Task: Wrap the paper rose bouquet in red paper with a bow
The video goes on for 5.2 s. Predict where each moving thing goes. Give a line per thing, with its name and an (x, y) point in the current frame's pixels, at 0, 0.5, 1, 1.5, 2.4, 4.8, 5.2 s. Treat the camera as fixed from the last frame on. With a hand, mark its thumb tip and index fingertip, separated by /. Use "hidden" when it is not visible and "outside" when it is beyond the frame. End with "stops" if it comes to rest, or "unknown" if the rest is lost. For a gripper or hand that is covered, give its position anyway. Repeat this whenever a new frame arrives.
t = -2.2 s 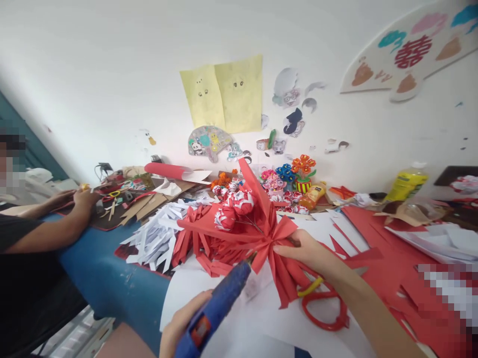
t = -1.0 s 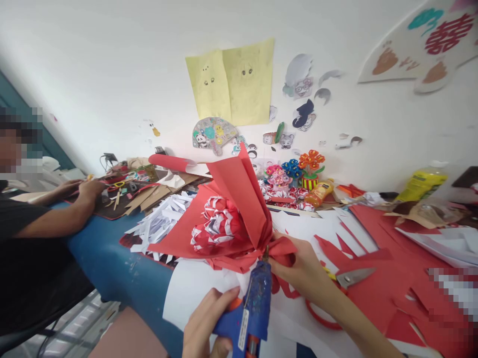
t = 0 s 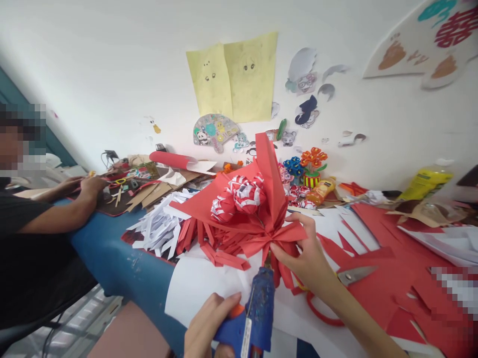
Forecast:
paper rose bouquet in red wrapping with bow: (254, 211) (249, 211) (244, 215) (242, 215) (242, 215) hidden (286, 191)
blue hot glue gun: (256, 314) (258, 308) (259, 304) (261, 301) (260, 301) (282, 294) (282, 294)
left hand: (231, 346)/(235, 297) (235, 346)/(240, 293) (238, 325)/(239, 286) (240, 327)/(243, 284) (238, 335)/(242, 285) (282, 256)/(288, 252) (300, 239)/(306, 231)
right hand: (274, 242)/(284, 222) (275, 246)/(286, 232) (276, 250)/(284, 236) stops

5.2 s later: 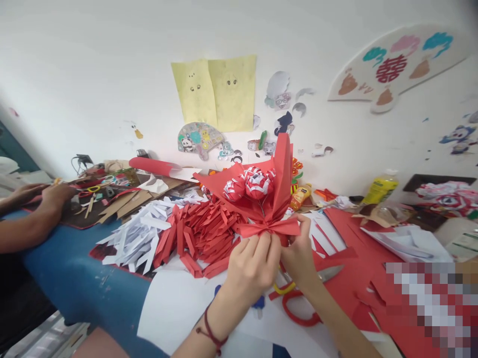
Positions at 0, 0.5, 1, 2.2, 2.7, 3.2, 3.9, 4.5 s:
left hand: (271, 245)/(277, 237) (263, 238)/(263, 253) (266, 236)/(261, 252) (268, 237)/(262, 252) (270, 240)/(264, 254) (266, 240)/(264, 255) stops

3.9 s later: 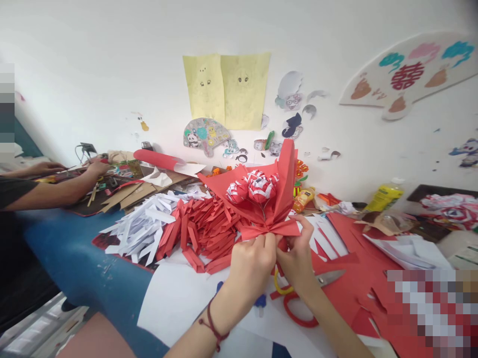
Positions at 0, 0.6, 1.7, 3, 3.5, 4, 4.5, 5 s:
paper rose bouquet in red wrapping with bow: (264, 202) (262, 202) (262, 202) (278, 196) (276, 199) (275, 199) (267, 201) (265, 200)
left hand: (269, 239)/(270, 252) (271, 239)/(269, 251) (271, 237)/(267, 250) (256, 246)/(255, 256) (251, 241)/(252, 244) (250, 239)/(246, 244) (281, 235)/(280, 250) (290, 234)/(283, 234)

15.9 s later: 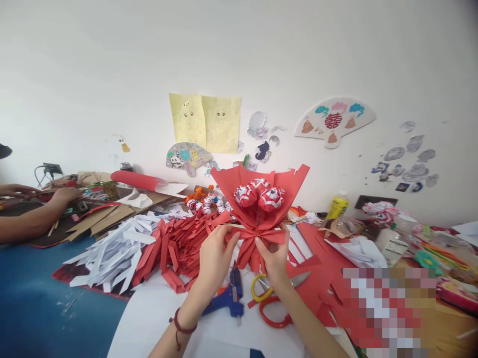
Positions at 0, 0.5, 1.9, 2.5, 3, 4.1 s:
blue hot glue gun: (233, 294) (233, 294) (234, 292) (226, 287) (222, 286) hidden
left hand: (236, 233)/(235, 233) (233, 233)/(234, 236) (219, 306)/(221, 287) (212, 300)/(222, 278) (209, 302)/(219, 280) unknown

